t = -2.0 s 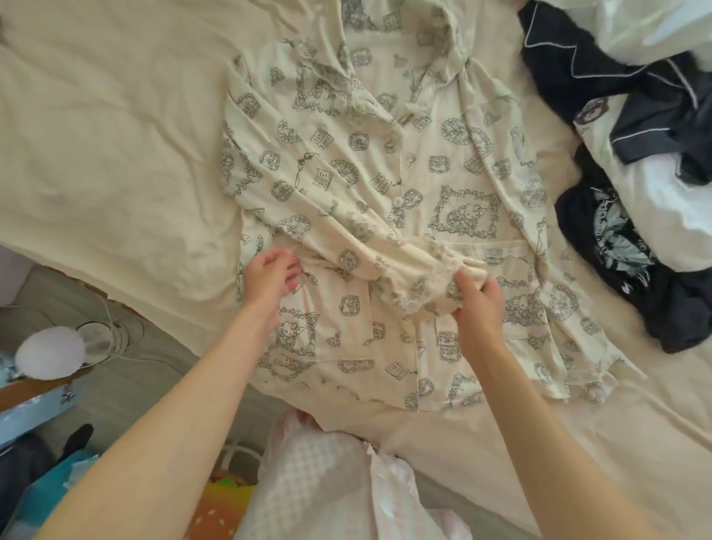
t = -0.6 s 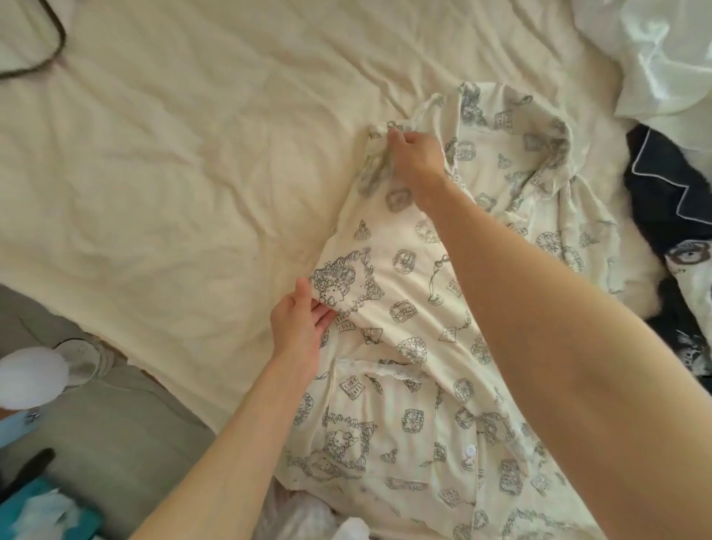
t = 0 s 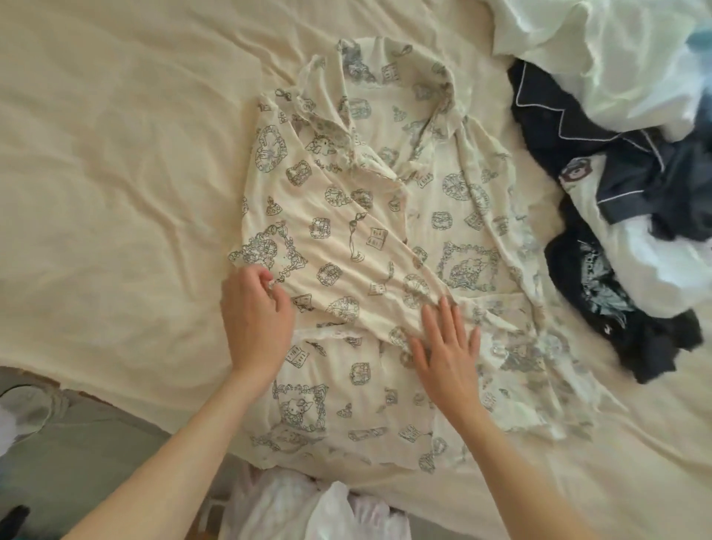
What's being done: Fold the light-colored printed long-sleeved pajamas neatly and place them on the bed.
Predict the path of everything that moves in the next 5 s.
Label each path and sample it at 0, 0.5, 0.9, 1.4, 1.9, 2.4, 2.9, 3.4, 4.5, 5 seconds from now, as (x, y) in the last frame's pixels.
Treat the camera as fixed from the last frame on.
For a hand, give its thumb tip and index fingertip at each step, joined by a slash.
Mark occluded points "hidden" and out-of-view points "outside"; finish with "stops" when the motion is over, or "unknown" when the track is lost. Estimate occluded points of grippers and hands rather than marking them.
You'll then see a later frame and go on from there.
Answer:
cream printed long-sleeved pajama top: (384, 267) (385, 259) (463, 298) (510, 332) (530, 367) (410, 292) (414, 287) (430, 277) (431, 264) (429, 262)
left hand: (272, 283)/(270, 275) (423, 370)/(425, 333) (583, 398)/(566, 399) (635, 421)/(638, 424) (541, 375)/(593, 390) (335, 408)/(334, 380) (447, 181)/(454, 176) (499, 145)/(498, 156) (513, 100)/(502, 116) (487, 131)/(489, 141)
right hand: (412, 336)/(428, 301) (591, 396)/(622, 399) (577, 423)/(578, 407) (608, 374)/(554, 381) (641, 274)/(624, 261) (464, 338)/(452, 336) (525, 231)/(518, 233) (519, 224)/(511, 232) (535, 238)/(525, 233) (518, 252)/(511, 247)

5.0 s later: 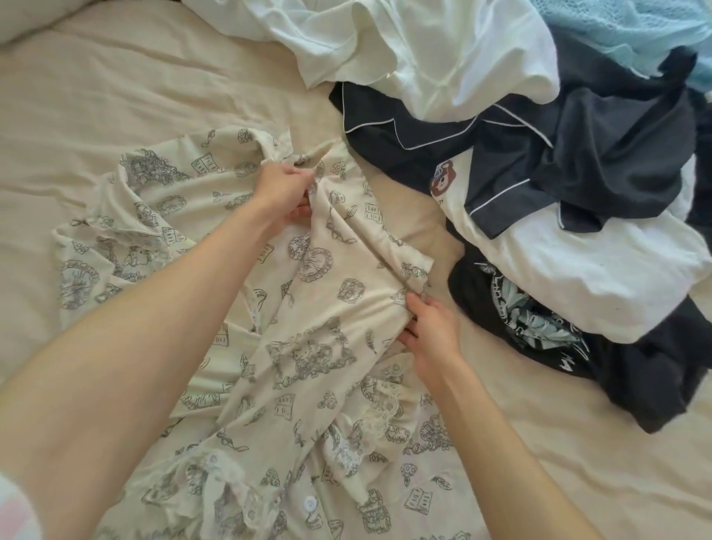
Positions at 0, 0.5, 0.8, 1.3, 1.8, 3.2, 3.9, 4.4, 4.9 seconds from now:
cream printed long-sleeved pajama top: (284, 345) (272, 358) (266, 352) (252, 365) (234, 392) (261, 417) outside (233, 508) (222, 355)
left hand: (313, 174)/(317, 184) (271, 304)/(271, 299) (242, 414)/(234, 432) (202, 482)/(188, 432) (143, 495)/(155, 478) outside outside outside (65, 447)/(50, 439)
right hand: (403, 295)/(400, 289) (369, 338)/(364, 343) (316, 405)/(322, 415) (261, 465)/(286, 454) (261, 501)/(261, 488) (511, 514)/(510, 519) outside (548, 320)/(542, 326) (401, 337)/(400, 328)

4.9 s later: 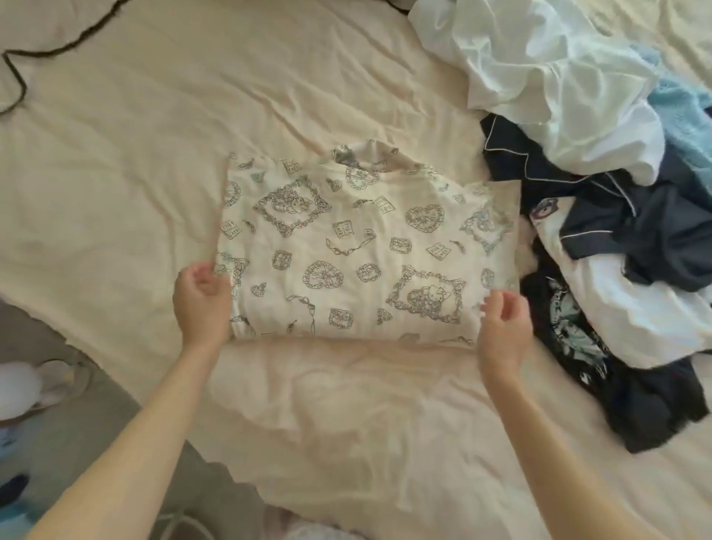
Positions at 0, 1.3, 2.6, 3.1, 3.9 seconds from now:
cream printed long-sleeved pajama top: (362, 256) (452, 260) (459, 326) (441, 291) (439, 294)
left hand: (224, 273)/(208, 265) (392, 338)/(414, 298) (390, 311)/(399, 281) (429, 277)/(435, 246) (408, 279)/(383, 231)
right hand: (493, 294)/(490, 291) (506, 324)/(501, 318) (568, 359)/(551, 366) (451, 285)/(461, 257) (468, 300)/(509, 273)

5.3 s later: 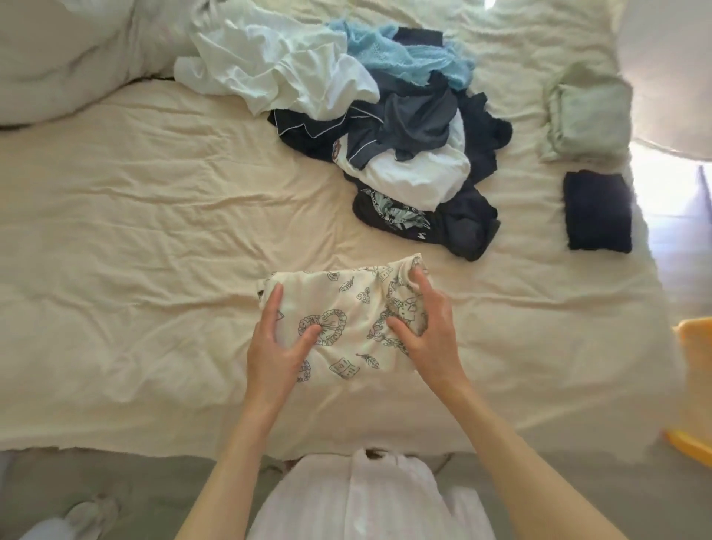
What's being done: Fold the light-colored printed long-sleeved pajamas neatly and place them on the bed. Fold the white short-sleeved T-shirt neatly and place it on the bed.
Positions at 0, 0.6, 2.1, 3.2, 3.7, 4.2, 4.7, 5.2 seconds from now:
cream printed long-sleeved pajama top: (347, 317) (578, 484) outside outside (610, 205) stops
left hand: (318, 326)/(279, 281) (542, 452)/(569, 379) outside outside (611, 237)/(588, 244) (699, 207)/(666, 218) outside outside
right hand: (388, 320)/(411, 268) (645, 536)/outside outside outside (614, 170)/(596, 161) (698, 150)/(661, 139) outside outside

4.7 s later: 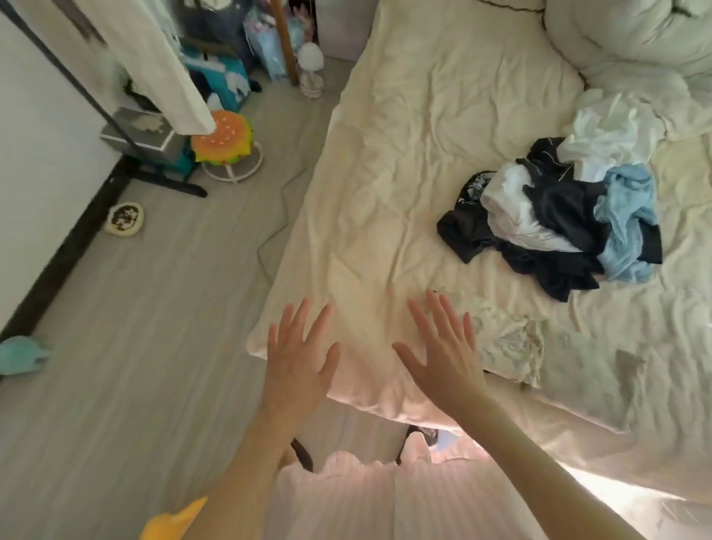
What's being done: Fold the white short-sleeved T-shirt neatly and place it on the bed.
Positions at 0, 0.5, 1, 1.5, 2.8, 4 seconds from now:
white T-shirt with bear print: (517, 214) (517, 214) (517, 214) (517, 214) (512, 203) outside
left hand: (337, 340)/(329, 301) (136, 287)/(135, 252) (165, 126)/(175, 97) (243, 48)/(265, 31) (448, 130)/(467, 130) outside
right hand: (394, 339)/(410, 293) (208, 288)/(232, 245) (207, 128)/(243, 106) (275, 72)/(311, 60) (506, 182)/(505, 190) outside

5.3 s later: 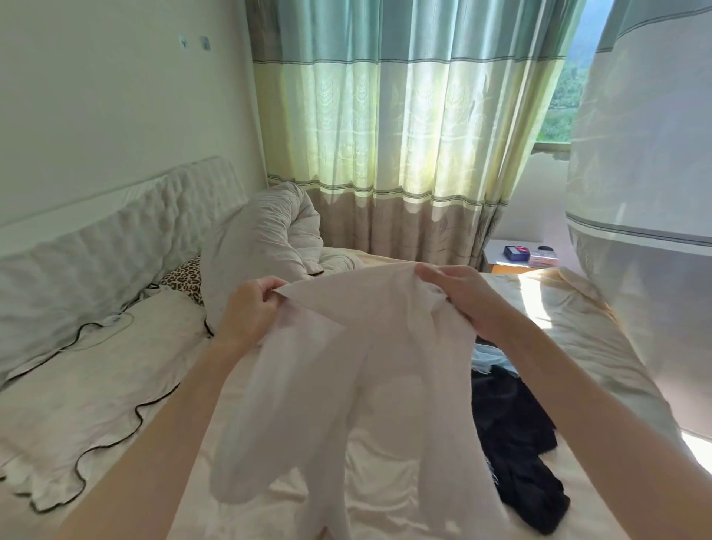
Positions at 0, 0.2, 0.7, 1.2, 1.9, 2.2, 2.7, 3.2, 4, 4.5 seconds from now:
white T-shirt with bear print: (367, 373) (385, 383) (394, 381) (369, 365) (376, 408) (377, 411) (393, 401) (379, 411) (411, 398) (415, 414)
left hand: (279, 294)/(296, 291) (296, 306)/(308, 274) (380, 288)/(378, 288) (331, 247)/(326, 239) (354, 306)/(356, 308) (376, 295)/(379, 295) (411, 356)/(384, 335) (377, 316)/(388, 324) (354, 343)/(357, 360) (273, 339)/(284, 332)
right hand: (415, 266)/(407, 280) (395, 262)/(389, 282) (413, 278)/(397, 286) (394, 330)/(383, 343) (384, 310)/(379, 317) (378, 345)/(387, 347) (405, 286)/(407, 285) (413, 347)/(404, 303) (400, 291)/(416, 298) (480, 266)/(472, 263)

